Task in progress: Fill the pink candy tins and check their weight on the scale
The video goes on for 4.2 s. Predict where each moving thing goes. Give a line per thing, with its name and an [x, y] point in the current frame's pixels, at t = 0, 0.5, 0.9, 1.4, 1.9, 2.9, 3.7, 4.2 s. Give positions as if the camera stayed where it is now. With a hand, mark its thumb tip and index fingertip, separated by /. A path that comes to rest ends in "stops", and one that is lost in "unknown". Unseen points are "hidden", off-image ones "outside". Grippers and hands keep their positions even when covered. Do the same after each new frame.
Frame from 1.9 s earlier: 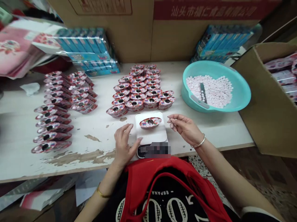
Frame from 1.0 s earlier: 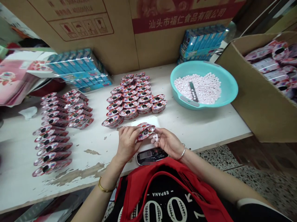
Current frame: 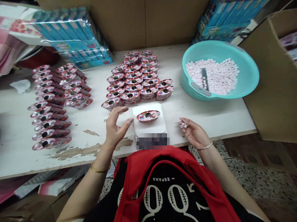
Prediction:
pink candy pouch: [148, 116] [148, 116] [123, 89] [110, 65] stops
pink candy pouch: [78, 101] [78, 101] [78, 101] [78, 101] [76, 103] [149, 117] stops
handful of pale pink candies: [184, 125] [183, 127] [181, 128] [180, 129] [179, 129] [173, 127] hidden hidden
left hand: [132, 117]/[128, 108] [143, 119]/[138, 108] [122, 93]/[122, 79] [106, 69]/[109, 62] [78, 103]/[73, 101] [128, 123]/[125, 114] [122, 138]/[121, 133] [126, 134]/[124, 125]

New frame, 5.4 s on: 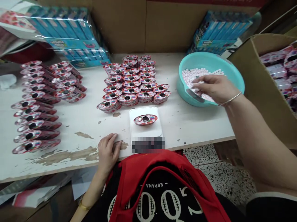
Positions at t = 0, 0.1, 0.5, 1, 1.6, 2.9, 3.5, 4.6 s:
pink candy pouch: [146, 120] [146, 120] [146, 120] [146, 120] [146, 120] [146, 120] [79, 76] [100, 89]
pink candy pouch: [70, 94] [70, 94] [70, 94] [70, 94] [70, 94] [70, 94] hidden [106, 102]
handful of pale pink candies: hidden [178, 92] [171, 97] [162, 104] [158, 113] [180, 127] [178, 129] [168, 135]
left hand: [119, 142]/[117, 134] [119, 143]/[117, 134] [118, 142]/[116, 134] [118, 142]/[116, 134] [141, 131]/[144, 120] [142, 130]/[139, 113] [83, 77]/[74, 68] [107, 107]/[97, 101]
right hand: [192, 85]/[192, 84] [172, 94]/[171, 93] [146, 118]/[143, 121] [158, 99]/[156, 98] [152, 114]/[152, 112] [180, 123]/[179, 120] [177, 122]/[174, 122] [168, 132]/[168, 129]

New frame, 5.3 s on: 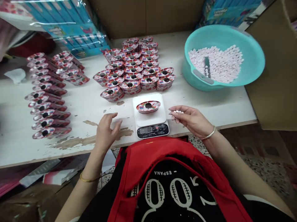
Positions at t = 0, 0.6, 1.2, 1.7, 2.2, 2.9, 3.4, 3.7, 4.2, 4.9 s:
pink candy pouch: [148, 107] [148, 107] [148, 107] [148, 107] [148, 107] [148, 107] [148, 107] [148, 107] [112, 81] [96, 67]
handful of pale pink candies: [177, 113] hidden hidden hidden [182, 73] [153, 99] [172, 98] [168, 103] [178, 108] [172, 113]
left hand: [121, 121]/[119, 114] [120, 128]/[118, 121] [120, 128]/[118, 122] [120, 128]/[119, 122] [120, 128]/[118, 122] [120, 128]/[119, 122] [121, 127]/[119, 122] [124, 125]/[119, 117] [114, 84]/[110, 72] [72, 81]/[70, 81]
right hand: [172, 113]/[170, 110] [152, 104]/[147, 106] [152, 99]/[141, 96] [211, 79]/[215, 79] [179, 75]/[180, 72] [146, 103]/[148, 104] [167, 92]/[165, 93] [161, 95]/[161, 97] [175, 103]/[175, 103] [168, 108]/[167, 107]

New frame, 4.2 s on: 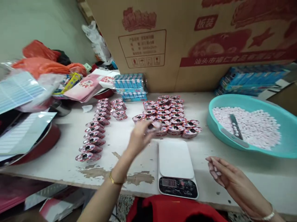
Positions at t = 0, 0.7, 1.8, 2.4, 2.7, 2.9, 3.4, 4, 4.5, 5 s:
pink candy pouch: [153, 127] [140, 112] stops
pink candy pouch: [119, 115] [121, 116] [178, 155] stops
handful of pale pink candies: [215, 169] [207, 171] [213, 177] hidden hidden hidden hidden [183, 146] hidden hidden
left hand: [154, 131]/[153, 122] [121, 119]/[120, 118] [146, 164]/[144, 155] [144, 168]/[143, 159] [143, 168]/[143, 160] [142, 169]/[142, 160] [144, 166]/[144, 160] stops
right hand: [212, 162]/[209, 160] [203, 165]/[200, 161] [206, 179]/[203, 171] [177, 154]/[177, 155] [187, 139]/[187, 138] [226, 109]/[223, 107] [232, 126]/[227, 124] [181, 148]/[180, 145] [181, 155]/[177, 157] [192, 145]/[194, 148]

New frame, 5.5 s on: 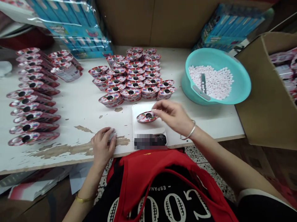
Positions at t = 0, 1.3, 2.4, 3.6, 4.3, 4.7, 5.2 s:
handful of pale pink candies: hidden [179, 90] [182, 113] [158, 128] [159, 128] [179, 128] [180, 132]
left hand: [115, 134]/[114, 129] [115, 134]/[114, 129] [116, 134]/[115, 128] [148, 121]/[155, 117] [147, 122]/[148, 113] [147, 120]/[142, 107] [128, 122]/[126, 116]
right hand: [152, 111]/[153, 112] [177, 92]/[177, 92] [182, 108]/[180, 107] [158, 118]/[156, 119] [159, 121]/[156, 121] [178, 120]/[174, 118] [179, 123]/[175, 123]

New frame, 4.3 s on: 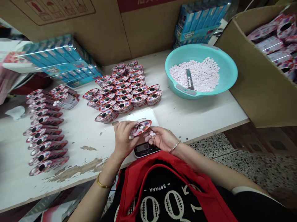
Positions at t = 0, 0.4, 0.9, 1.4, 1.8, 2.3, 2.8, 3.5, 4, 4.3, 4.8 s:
pink candy pouch: [141, 128] [139, 124] [140, 124] [140, 124] [141, 123] [61, 91] [89, 89] stops
pink candy pouch: [66, 101] [66, 101] [66, 101] [66, 101] [66, 101] [61, 102] [56, 103] [140, 121] [141, 124] stops
handful of pale pink candies: [152, 134] [170, 130] [172, 134] [169, 137] [164, 138] [165, 136] [164, 135] [164, 134] [174, 131] [171, 127] [152, 119]
left hand: [139, 131]/[138, 123] [138, 130]/[132, 119] [122, 136]/[120, 130] [131, 132]/[126, 124] [143, 130]/[140, 119] [68, 92]/[62, 86] [62, 101]/[61, 99] [142, 124]/[141, 116] [119, 137]/[115, 130] [121, 143]/[119, 136] [136, 139]/[132, 125]
right hand: [150, 127]/[147, 128] [167, 123]/[165, 122] [168, 126]/[166, 126] [163, 129]/[163, 129] [160, 129]/[159, 130] [161, 126]/[160, 128] [158, 126]/[158, 127] [161, 128]/[160, 129] [170, 130]/[170, 126] [166, 127]/[167, 124] [146, 119]/[144, 120]

